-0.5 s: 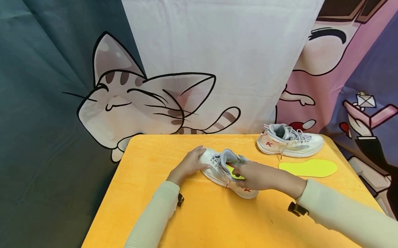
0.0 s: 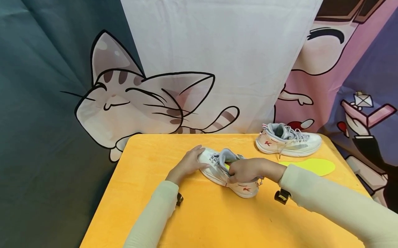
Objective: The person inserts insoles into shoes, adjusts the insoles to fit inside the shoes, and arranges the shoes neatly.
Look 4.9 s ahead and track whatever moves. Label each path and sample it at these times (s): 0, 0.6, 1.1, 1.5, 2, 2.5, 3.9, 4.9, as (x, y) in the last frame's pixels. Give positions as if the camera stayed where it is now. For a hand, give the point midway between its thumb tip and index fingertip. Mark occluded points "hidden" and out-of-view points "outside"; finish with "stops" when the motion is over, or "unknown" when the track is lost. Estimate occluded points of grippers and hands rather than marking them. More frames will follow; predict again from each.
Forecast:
neon yellow insole: (228, 167) (227, 168) (229, 168) (229, 170) (229, 169) (228, 169) (242, 176) (240, 177)
left hand: (207, 157) (207, 157) (206, 157) (206, 158) (205, 158) (205, 159) (213, 166) unknown
right hand: (233, 184) (233, 185) (233, 187) (235, 186) (235, 187) (233, 186) (216, 173) (222, 178)

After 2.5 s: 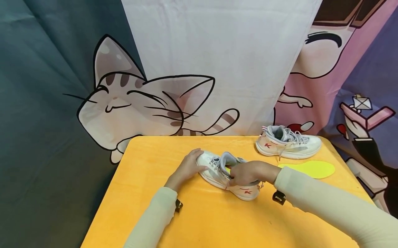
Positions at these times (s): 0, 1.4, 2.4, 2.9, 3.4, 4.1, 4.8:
neon yellow insole: (228, 170) (241, 178) (239, 179) (243, 179) (237, 178) (234, 176) (229, 173)
left hand: (205, 160) (213, 168) unknown
right hand: (233, 187) (216, 174) (222, 179) (223, 180) (227, 179) (232, 189) (239, 184)

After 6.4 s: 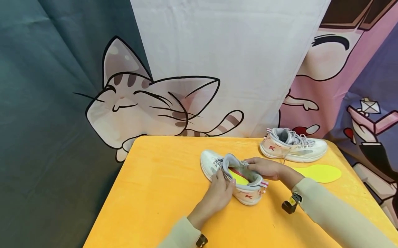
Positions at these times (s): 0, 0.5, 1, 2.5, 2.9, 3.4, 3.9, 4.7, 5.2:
white sneaker: (233, 178) (232, 172) (230, 173) (229, 176) (226, 176) stops
neon yellow insole: (239, 178) (234, 175) (228, 175) (221, 174) (221, 174) (215, 176) (216, 176) (214, 176) hidden
left hand: (228, 175) (223, 167) (220, 167) (212, 157) (211, 168) (210, 167) (210, 171) (212, 168) (212, 166)
right hand: (243, 168) (240, 171) (238, 175) (239, 184) (233, 174) (224, 185) (227, 186) (224, 188) (215, 189)

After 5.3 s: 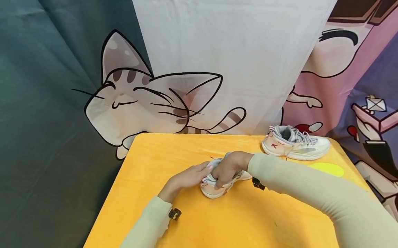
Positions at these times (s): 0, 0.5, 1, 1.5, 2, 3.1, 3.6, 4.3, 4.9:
white sneaker: (227, 176) (228, 176) (229, 176) (232, 175) (231, 174) (214, 165) (197, 159) (184, 155) (183, 155)
neon yellow insole: hidden hidden (218, 175) (224, 174) (224, 174) (210, 165) (196, 158) (182, 154) (181, 154)
left hand: (214, 165) (214, 165) (213, 167) (213, 156) (219, 165) (202, 161) (186, 157) (172, 155) (169, 153)
right hand: (218, 188) (214, 187) (223, 186) (243, 180) (235, 180) (220, 163) (204, 156) (189, 152) (195, 153)

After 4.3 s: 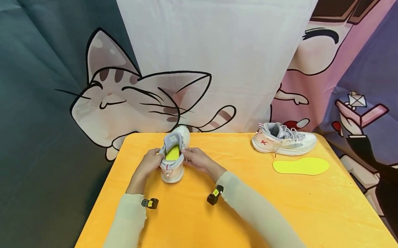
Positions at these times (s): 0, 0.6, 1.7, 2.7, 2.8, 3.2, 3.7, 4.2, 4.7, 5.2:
white sneaker: (284, 140) (284, 140) (284, 140) (285, 140) (284, 140) (284, 140) (272, 145) (254, 158) (241, 168) (241, 169)
left hand: (163, 154) (160, 152) (182, 153) (207, 175) (207, 175) (210, 171) (218, 162) (223, 154) (227, 161) (229, 158)
right hand: (180, 151) (186, 152) (254, 146) (273, 140) (273, 140) (273, 141) (264, 150) (248, 167) (241, 180) (248, 170)

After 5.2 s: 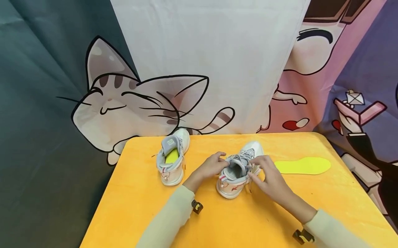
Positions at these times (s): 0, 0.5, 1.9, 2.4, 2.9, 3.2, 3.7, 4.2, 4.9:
white sneaker: (240, 170) (240, 170) (230, 172) stops
left hand: (228, 159) (230, 167) (223, 170) (226, 170) (227, 171) (228, 172) (226, 172) (226, 168) (232, 172)
right hand: (247, 171) (249, 169) (237, 164) (231, 169) (231, 153) (230, 147) (232, 148) (234, 160) (236, 150)

